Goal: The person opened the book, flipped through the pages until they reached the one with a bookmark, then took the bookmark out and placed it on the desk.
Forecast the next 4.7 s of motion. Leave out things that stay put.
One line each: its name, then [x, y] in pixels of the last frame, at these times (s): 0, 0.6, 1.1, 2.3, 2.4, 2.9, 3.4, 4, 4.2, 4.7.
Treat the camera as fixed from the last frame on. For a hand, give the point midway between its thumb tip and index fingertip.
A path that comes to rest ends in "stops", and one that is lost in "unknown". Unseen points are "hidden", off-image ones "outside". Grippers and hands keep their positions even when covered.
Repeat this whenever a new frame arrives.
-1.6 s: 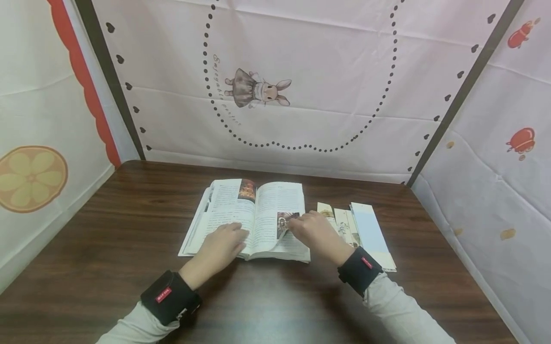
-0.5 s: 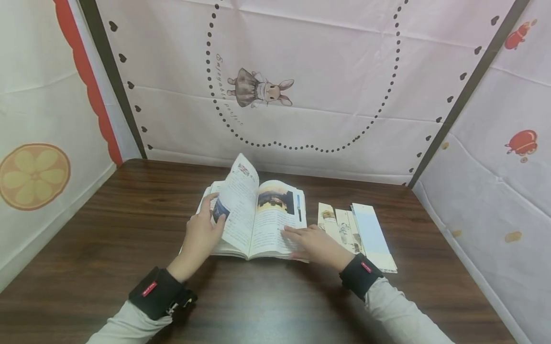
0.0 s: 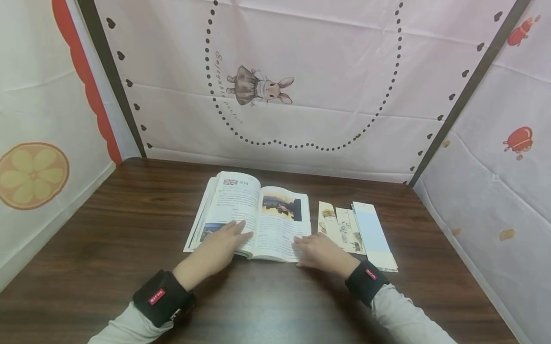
left hand: [231, 235] [235, 240] [239, 240] [252, 244] [253, 243] [253, 242] [255, 239] [240, 214] [228, 210] [235, 229]
right hand: [283, 252] [293, 245] [287, 231] [297, 245] [296, 241] [286, 222] [274, 217] [272, 248] stops

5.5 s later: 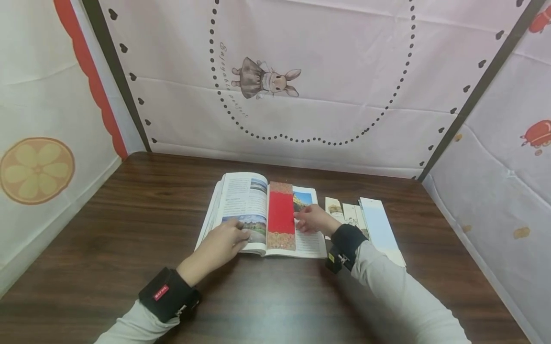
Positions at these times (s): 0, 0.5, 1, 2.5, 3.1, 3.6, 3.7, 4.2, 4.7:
red bookmark with gold patterned ends: [282, 216] [279, 214] [302, 212] [325, 220] [384, 228] [384, 233] stops
right hand: [284, 217] [283, 216] [300, 216] [322, 223] [377, 232] [378, 230] [366, 223] [304, 224] unknown

